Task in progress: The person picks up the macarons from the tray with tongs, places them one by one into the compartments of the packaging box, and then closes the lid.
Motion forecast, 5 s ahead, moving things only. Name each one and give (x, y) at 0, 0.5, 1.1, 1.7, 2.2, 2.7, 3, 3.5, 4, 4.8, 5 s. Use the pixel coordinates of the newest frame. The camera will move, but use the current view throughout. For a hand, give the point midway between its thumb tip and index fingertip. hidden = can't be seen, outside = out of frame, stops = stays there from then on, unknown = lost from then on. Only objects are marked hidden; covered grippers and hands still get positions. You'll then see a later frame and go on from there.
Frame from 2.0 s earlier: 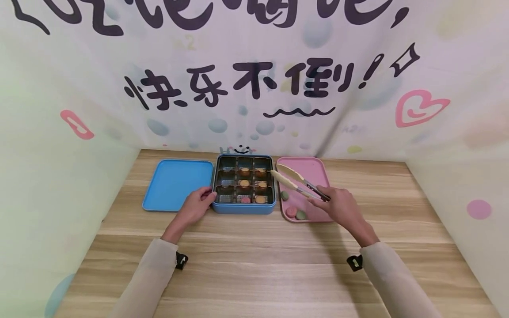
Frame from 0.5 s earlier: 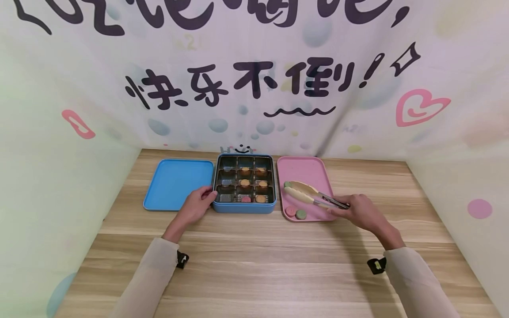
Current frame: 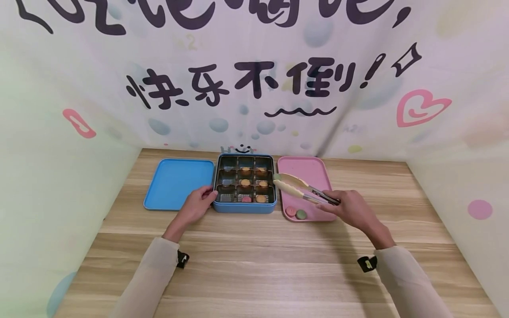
cream-tipped metal tongs: (309, 193) (285, 195) (267, 198) (262, 198) (269, 196) (300, 196) (315, 205) (334, 214) (336, 217) (334, 213) (334, 212)
green macaron: (277, 178) (256, 181) (235, 186) (231, 189) (227, 198) stops
green macaron: (301, 215) (301, 215) (301, 215) (301, 215) (301, 215) (301, 215) (301, 215) (301, 215) (300, 212) (300, 205) (300, 202)
right hand: (319, 200) (296, 206) (277, 204) (273, 202) (279, 203) (311, 209) (327, 209) (345, 219) (350, 220) (346, 216) (345, 215)

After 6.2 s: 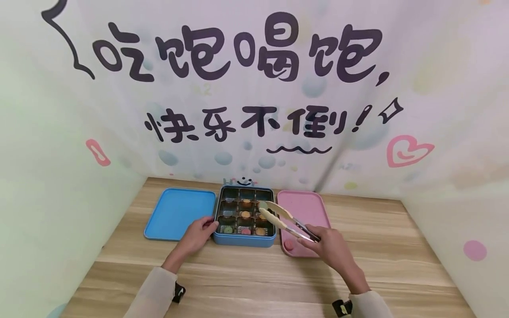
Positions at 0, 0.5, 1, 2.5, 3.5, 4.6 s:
cream-tipped metal tongs: (292, 225) (272, 223) (264, 223) (267, 223) (328, 249) (321, 245)
green macaron: (263, 206) (244, 205) (238, 206) (228, 214) stops
pink macaron: (289, 245) (289, 245) (289, 245) (289, 245) (289, 245) (290, 232)
right hand: (299, 233) (280, 230) (273, 230) (274, 230) (339, 252) (331, 248)

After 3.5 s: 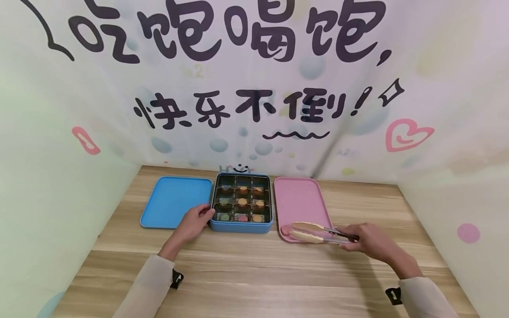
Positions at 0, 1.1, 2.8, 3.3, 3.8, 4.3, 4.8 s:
cream-tipped metal tongs: (324, 234) (318, 230) (286, 202) (273, 199) (260, 197) (257, 196) (246, 190)
pink macaron: (286, 230) (287, 218) (260, 185) (248, 183) (238, 183) (235, 183) (225, 179)
right hand: (335, 236) (327, 233) (293, 211) (278, 206) (267, 206) (263, 203) (251, 195)

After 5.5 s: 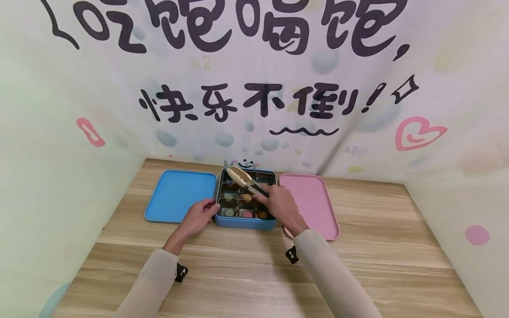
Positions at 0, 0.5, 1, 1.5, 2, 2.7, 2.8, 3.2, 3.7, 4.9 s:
cream-tipped metal tongs: (252, 185) (259, 183) (280, 184) (307, 189) (332, 195) (356, 209) (356, 210) (357, 215) stops
right hand: (255, 189) (263, 191) (284, 198) (311, 205) (335, 212) (355, 224) (355, 225) (355, 227) (354, 232) (356, 216)

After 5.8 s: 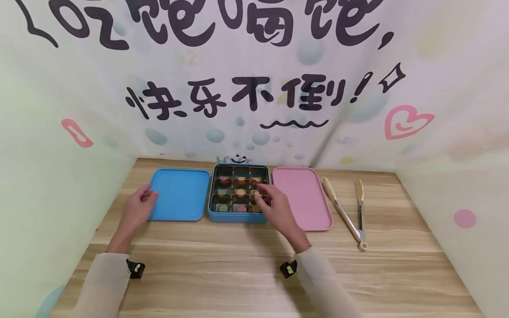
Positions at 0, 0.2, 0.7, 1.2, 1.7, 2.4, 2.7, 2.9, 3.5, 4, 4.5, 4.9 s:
blue box lid: (176, 194) (176, 194) (176, 194) (175, 195) (173, 196) (166, 196) (164, 194) (166, 192) (174, 191) (182, 191) (190, 190) (201, 186)
left hand: (154, 188) (143, 191) (137, 197) (142, 201) (139, 204) (132, 205) (129, 205) (130, 204) (139, 203) (148, 201) (157, 197) (167, 192)
right hand: (255, 190) (238, 190) (199, 205) (195, 216) (195, 213) (194, 212) (194, 208) (195, 206) (207, 196) (214, 197) (224, 194) (233, 191)

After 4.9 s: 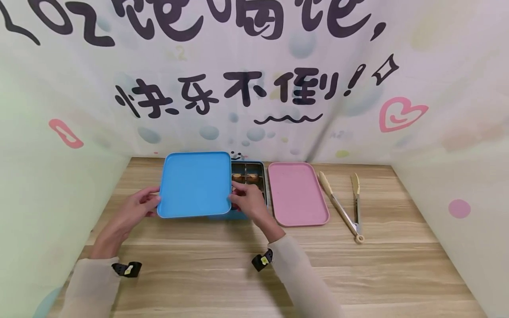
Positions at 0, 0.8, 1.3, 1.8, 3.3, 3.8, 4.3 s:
blue box lid: (196, 185) (212, 174) (217, 165) (219, 162) (231, 172) (236, 171) (235, 176)
left hand: (161, 191) (178, 179) (183, 172) (183, 162) (203, 174) (212, 174) (212, 180)
right hand: (229, 188) (245, 180) (251, 170) (259, 173) (259, 176) (263, 175) (262, 180)

